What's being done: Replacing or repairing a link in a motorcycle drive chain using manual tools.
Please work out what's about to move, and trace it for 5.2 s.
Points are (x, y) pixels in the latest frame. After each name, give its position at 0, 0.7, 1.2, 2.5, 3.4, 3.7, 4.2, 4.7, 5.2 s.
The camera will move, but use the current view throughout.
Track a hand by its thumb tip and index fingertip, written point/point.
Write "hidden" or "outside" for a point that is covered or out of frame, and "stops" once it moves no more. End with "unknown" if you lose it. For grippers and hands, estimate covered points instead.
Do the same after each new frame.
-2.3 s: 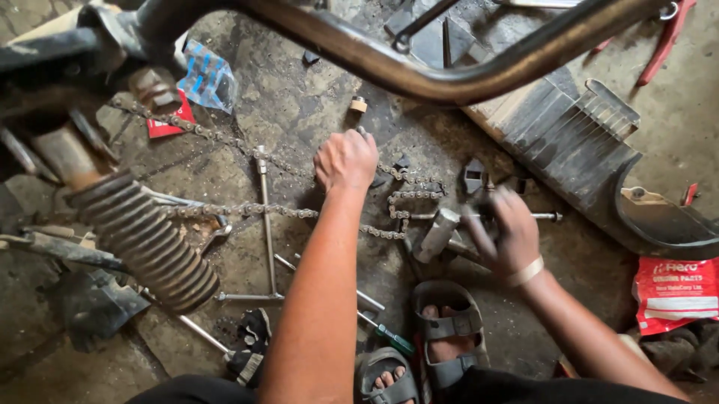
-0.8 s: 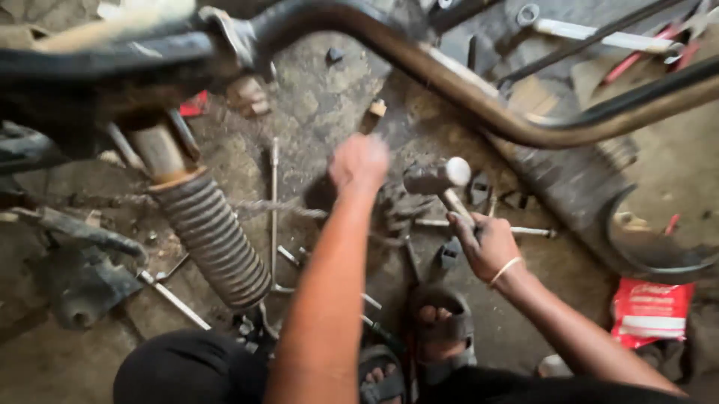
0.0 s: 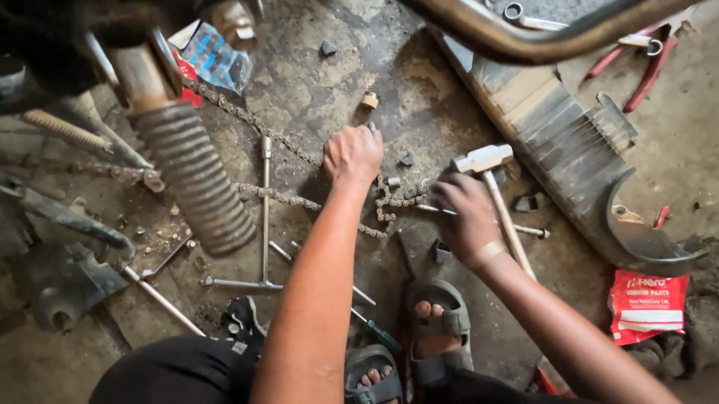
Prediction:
hammer with wooden handle: (490, 180) (490, 180) (490, 180) (490, 180) (490, 180) (490, 180) (503, 209) (501, 184) (516, 175)
motorcycle drive chain: (393, 199) (387, 201) (400, 198) (407, 191) (404, 189) (406, 194) (402, 199) (401, 205) (393, 199)
steel pin punch: (372, 128) (369, 130) (365, 122) (369, 148) (369, 142) (370, 145) hidden hidden hidden
left hand: (374, 129)/(364, 150) (370, 130)/(361, 152) (366, 125)/(360, 151) (372, 148)/(355, 166) (373, 143)/(356, 164) (374, 147)/(358, 160) (379, 151)/(363, 157) (377, 142)/(359, 147) (377, 137)/(363, 143)
right hand: (430, 206)/(435, 185) (409, 203)/(415, 180) (416, 187)/(423, 183) (426, 187)/(434, 181) (425, 186)/(437, 184) (469, 221)/(482, 198) (491, 232)/(493, 247) (493, 217)/(483, 231) (475, 200)/(480, 227)

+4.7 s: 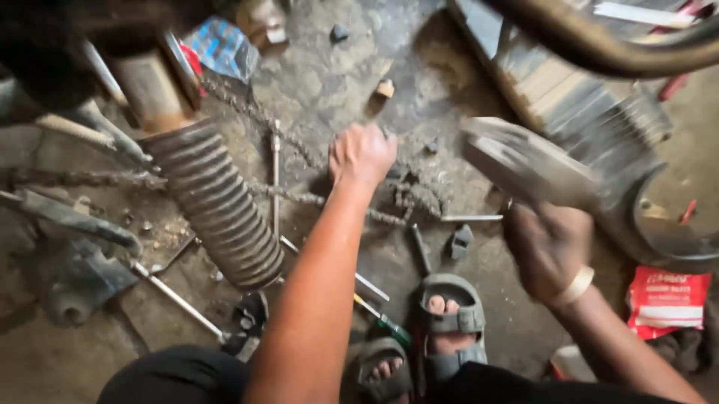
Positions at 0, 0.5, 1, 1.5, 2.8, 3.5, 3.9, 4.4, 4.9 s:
hammer with wooden handle: (528, 174) (544, 165) (519, 144) (562, 166) (562, 166) (562, 166) (548, 157) (539, 154) (542, 163)
motorcycle drive chain: (416, 194) (407, 187) (408, 188) (406, 189) (419, 193) (432, 198) stops
steel pin punch: hidden hidden hidden (390, 121) (452, 148) (425, 142) (418, 158) (421, 160) (440, 175)
left hand: (390, 127)/(371, 132) (391, 122)/(375, 127) (397, 123)/(380, 127) (393, 123)/(379, 139) (406, 130)/(426, 116) (432, 149)/(443, 138) (423, 162)/(433, 154) (424, 159)/(434, 153) (423, 164)/(444, 155)
right hand: (516, 209)/(502, 223) (494, 190)/(498, 218) (518, 175)/(522, 190) (422, 194)/(432, 190) (449, 160)/(452, 148) (505, 164)/(506, 150) (532, 196)/(554, 184) (527, 197)/(545, 182) (539, 209)/(550, 192)

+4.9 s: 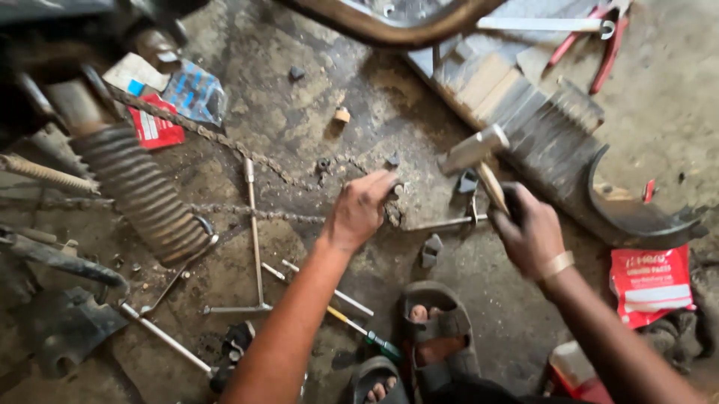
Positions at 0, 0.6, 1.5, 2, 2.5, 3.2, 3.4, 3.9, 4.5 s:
hammer with wooden handle: (482, 167) (436, 195) (501, 174) stops
motorcycle drive chain: (392, 210) (386, 211) (374, 195) (374, 192) (374, 186) (382, 175) (384, 173) (394, 169) (382, 168)
steel pin punch: (398, 191) (378, 181) (353, 168) (345, 165) (346, 169) (383, 190) (367, 183) (371, 177) (353, 175)
left hand: (382, 184)/(398, 173) (378, 189)/(395, 172) (376, 173)/(358, 178) (362, 165)/(350, 176) (362, 173)/(357, 177) (379, 171)/(377, 185) (394, 193)/(365, 179) (391, 181)/(370, 180) (365, 181)/(358, 181)
right hand: (493, 210)/(501, 193) (462, 229)/(467, 213) (378, 216)/(398, 189) (392, 206)/(396, 190) (398, 200)/(405, 187) (399, 193)/(395, 173) (399, 193)/(399, 174) (414, 183)/(410, 168) (401, 186)/(397, 168)

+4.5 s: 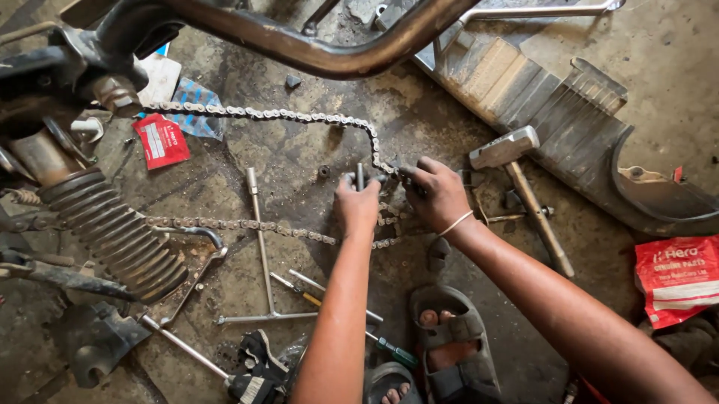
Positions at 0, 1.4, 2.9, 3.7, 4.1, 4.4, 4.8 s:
hammer with wooden handle: (512, 168) (509, 169) (498, 182) (465, 195) (534, 213) (538, 207) (561, 212)
motorcycle drive chain: (388, 169) (434, 181) (441, 200) (310, 183) stops
steel pin punch: (361, 176) (403, 159) (417, 168) (402, 188) (413, 250) (353, 255) (304, 221)
small cylindrical metal bushing: (341, 130) (341, 130) (341, 130) (341, 130) (341, 130) (341, 130) (335, 169)
left hand: (373, 182)/(367, 182) (403, 162)/(407, 149) (412, 168)/(418, 155) (395, 186)/(402, 179) (425, 252)/(414, 245) (371, 252)/(369, 257) (323, 207)/(309, 204)
right hand: (407, 187)/(401, 169) (510, 214)/(536, 194) (484, 208)/(491, 222) (481, 242)/(483, 227) (531, 254)/(542, 250) (508, 257)/(535, 265) (353, 172)/(336, 138)

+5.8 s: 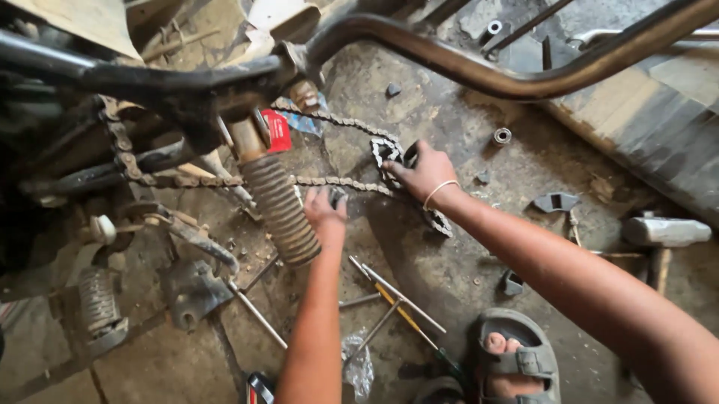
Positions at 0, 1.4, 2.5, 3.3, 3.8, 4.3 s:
motorcycle drive chain: (390, 172) (414, 232) (490, 210) (521, 200) (519, 206) (536, 208)
steel pin punch: (335, 196) hidden (458, 200) (488, 193) (474, 193) (484, 189)
left hand: (348, 200)/(330, 190) (413, 219)/(388, 204) (463, 203)/(459, 191) (496, 203)/(484, 187) (487, 198)/(467, 180) (487, 200)/(485, 179)
right hand: (386, 166)/(416, 155) (417, 236)/(437, 203) (484, 214)/(503, 208) (510, 209)/(515, 183) (511, 204)/(523, 195) (513, 202)/(527, 199)

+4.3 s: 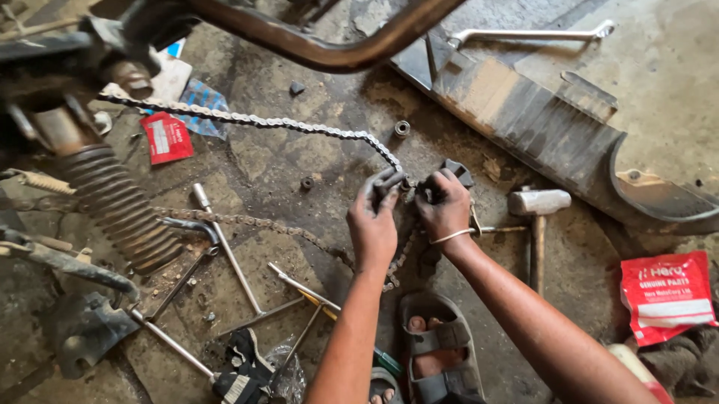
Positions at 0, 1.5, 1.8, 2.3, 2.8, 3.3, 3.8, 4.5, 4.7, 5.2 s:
hammer with wooden handle: (539, 222) (539, 222) (537, 213) (504, 195) (500, 184) (504, 180) (490, 184) (640, 267) (490, 175) (503, 224)
motorcycle drive chain: (408, 184) (423, 195) (422, 193) (421, 199) (421, 203) (421, 202) (420, 202) (420, 202) (411, 199) (406, 202)
steel pin punch: (390, 182) (433, 170) (426, 186) (411, 164) (428, 177) (416, 172) (418, 182) (430, 179) (418, 178) (355, 161)
left hand: (394, 192)/(390, 173) (428, 170)/(432, 155) (418, 180)/(423, 169) (413, 166)/(414, 169) (421, 177)/(420, 171) (415, 175)/(415, 182) (415, 176)/(419, 170) (413, 178)/(419, 168) (404, 179)/(411, 169) (377, 167)/(379, 165)
right hand: (419, 192)/(430, 188) (501, 223)/(540, 209) (528, 241)/(545, 231) (505, 230)/(503, 240) (495, 220)/(492, 215) (497, 218)/(493, 227) (484, 221)/(484, 219) (547, 258)/(548, 256) (482, 208)/(480, 212) (498, 241)/(497, 262)

